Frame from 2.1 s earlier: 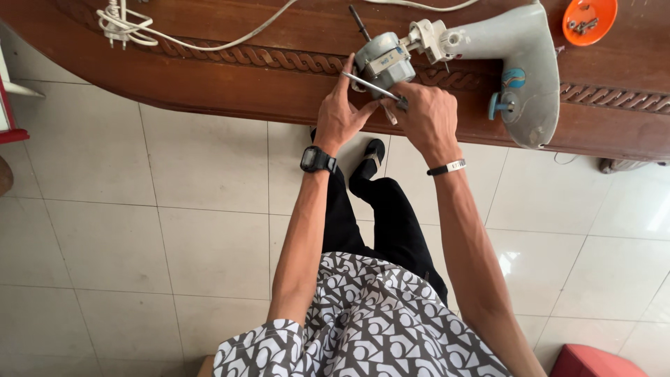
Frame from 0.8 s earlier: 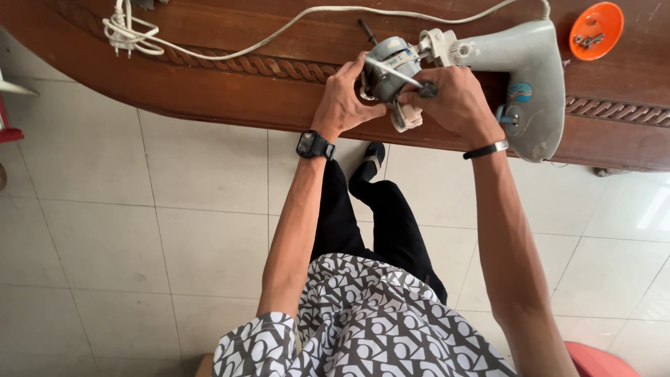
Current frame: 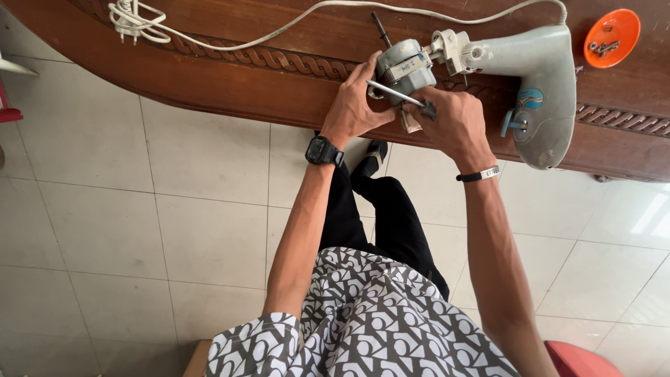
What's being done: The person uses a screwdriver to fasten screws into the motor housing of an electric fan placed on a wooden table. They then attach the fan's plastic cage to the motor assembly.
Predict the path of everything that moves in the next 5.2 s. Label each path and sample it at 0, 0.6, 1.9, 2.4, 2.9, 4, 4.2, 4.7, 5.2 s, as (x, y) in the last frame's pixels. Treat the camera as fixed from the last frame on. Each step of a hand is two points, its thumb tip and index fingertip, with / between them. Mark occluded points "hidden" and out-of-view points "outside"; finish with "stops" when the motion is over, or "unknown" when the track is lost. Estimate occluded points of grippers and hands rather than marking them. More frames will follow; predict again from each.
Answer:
green-handled screwdriver: (410, 99) (405, 98) (420, 103) (404, 168) (403, 169) (424, 119) (424, 118) (418, 120) (409, 154)
left hand: (394, 113)/(378, 50) (395, 117)/(373, 48) (394, 116)/(374, 53) (388, 115)/(373, 55) (386, 115)/(371, 54) (378, 112)/(361, 53) (375, 115)/(366, 108) (383, 120)/(385, 117) (384, 114)/(386, 114)
right hand: (406, 108)/(414, 101) (401, 107)/(412, 101) (404, 107)/(420, 105) (397, 185)/(411, 178) (398, 182)/(407, 172) (384, 133)/(414, 118) (386, 132)/(416, 117) (385, 132)/(414, 119) (403, 171)/(419, 166)

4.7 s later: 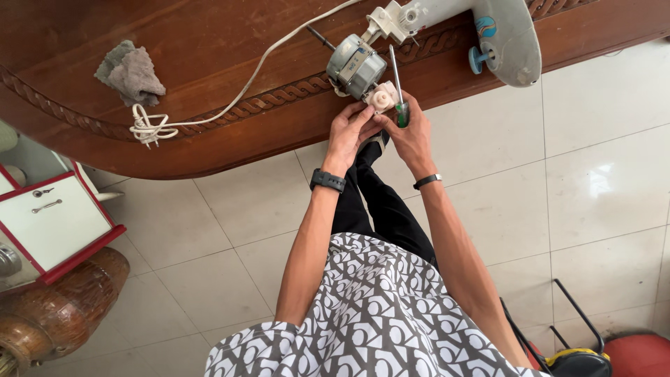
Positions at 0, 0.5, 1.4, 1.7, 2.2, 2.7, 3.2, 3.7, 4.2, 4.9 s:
green-handled screwdriver: (399, 92) (399, 128) (398, 129) (399, 130) (400, 131) (398, 132) (401, 133) (399, 133) (399, 132) (393, 137)
left hand: (369, 107)/(371, 103) (368, 102)/(370, 100) (366, 103)/(371, 101) (364, 103)/(350, 98) (366, 105)/(330, 85) stops
right hand: (374, 117)/(396, 92) (401, 145)/(413, 134) (402, 145)/(411, 132) (403, 138)/(410, 132) (403, 136)/(410, 136) (398, 146)/(412, 139) (403, 148)/(414, 143) (400, 146)/(412, 142) (402, 146)/(411, 143) (403, 144)/(403, 142)

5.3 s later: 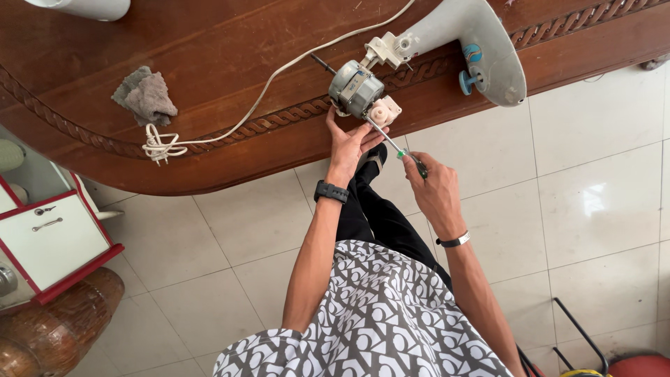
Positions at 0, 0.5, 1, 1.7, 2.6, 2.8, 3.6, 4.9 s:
right hand: (406, 156)/(408, 157) (406, 155)/(408, 157) (405, 155)/(406, 159) (398, 170)/(422, 154) (413, 162)/(417, 167) (409, 162)/(423, 157) (418, 158)/(424, 166) (424, 161)/(446, 155)

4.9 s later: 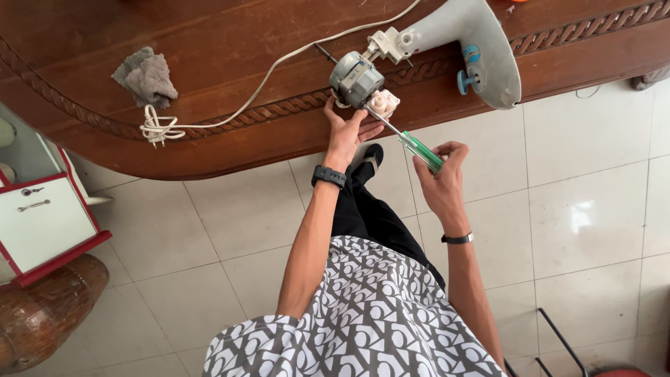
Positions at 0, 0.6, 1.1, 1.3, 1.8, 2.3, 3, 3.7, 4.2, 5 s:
right hand: (418, 154)/(440, 150) (427, 146)/(429, 158) (425, 138)/(428, 157) (419, 146)/(445, 140) (426, 141)/(443, 139) (419, 142)/(437, 132) (414, 153)/(432, 145) (405, 159)/(418, 149) (417, 147)/(401, 164) (406, 162)/(429, 153)

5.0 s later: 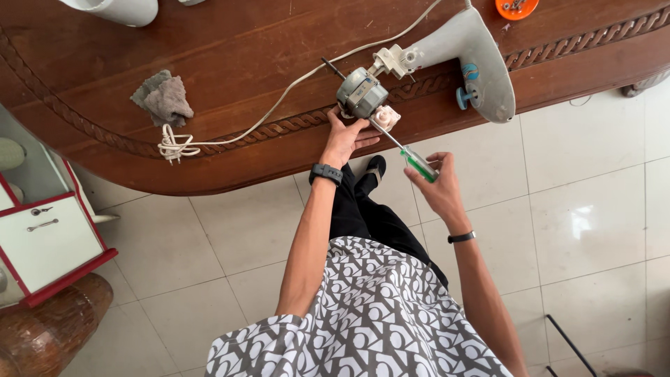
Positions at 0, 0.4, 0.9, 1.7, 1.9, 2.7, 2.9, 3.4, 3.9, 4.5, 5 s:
grey electric fan body with exposed motor: (393, 61) (394, 61) (400, 68) (414, 63) (423, 63) (422, 47) (420, 44) (416, 39) (414, 45) (411, 44) (403, 42)
green-handled screwdriver: (403, 150) (403, 149) (425, 126) (433, 95) (447, 80) (425, 7) outside outside outside outside (412, 7)
left hand: (366, 120)/(345, 106) (366, 120)/(344, 103) (378, 123)/(346, 105) (390, 115)/(373, 73) (392, 103)/(377, 71) (359, 37)/(366, 43) (358, 30)/(364, 38) (357, 26)/(368, 31) (355, 35)/(367, 37) (364, 42)/(365, 38) (386, 46)/(339, 51)
right hand: (409, 168)/(430, 159) (427, 160)/(423, 177) (438, 139)/(424, 150) (406, 127)/(414, 112) (417, 121)/(427, 106) (412, 50)/(412, 33) (409, 31)/(409, 24) (393, 27)/(405, 18) (384, 58)/(404, 30) (400, 36)/(403, 31) (393, 51)/(391, 45)

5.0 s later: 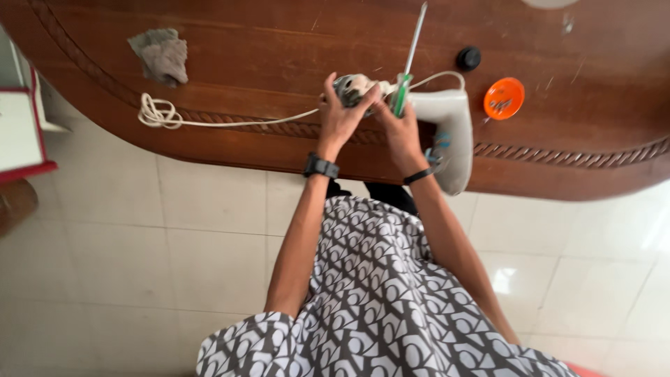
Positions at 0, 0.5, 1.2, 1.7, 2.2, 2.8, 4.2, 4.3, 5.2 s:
grey electric fan body with exposed motor: (389, 96) (391, 110) (369, 112) (372, 105) (367, 100) (362, 93) (363, 87) (364, 87) (368, 90)
green-handled screwdriver: (407, 71) (411, 77) (355, 86) (352, 88) (341, 93) (335, 95) (344, 86) (346, 83) (360, 85)
left hand: (373, 94)/(333, 75) (360, 114)/(334, 88) (299, 112)/(301, 93) (307, 102)/(306, 87) (320, 110)/(303, 87) (326, 119)/(294, 87) (345, 128)/(317, 93) (346, 127)/(317, 91) (348, 132)/(317, 88)
right hand: (377, 101)/(378, 94) (394, 106)/(388, 103) (340, 124)/(348, 99) (328, 125)/(338, 92) (327, 116)/(336, 100) (328, 111)/(343, 109) (338, 114)/(337, 89) (338, 111)/(337, 87) (349, 115)/(347, 90)

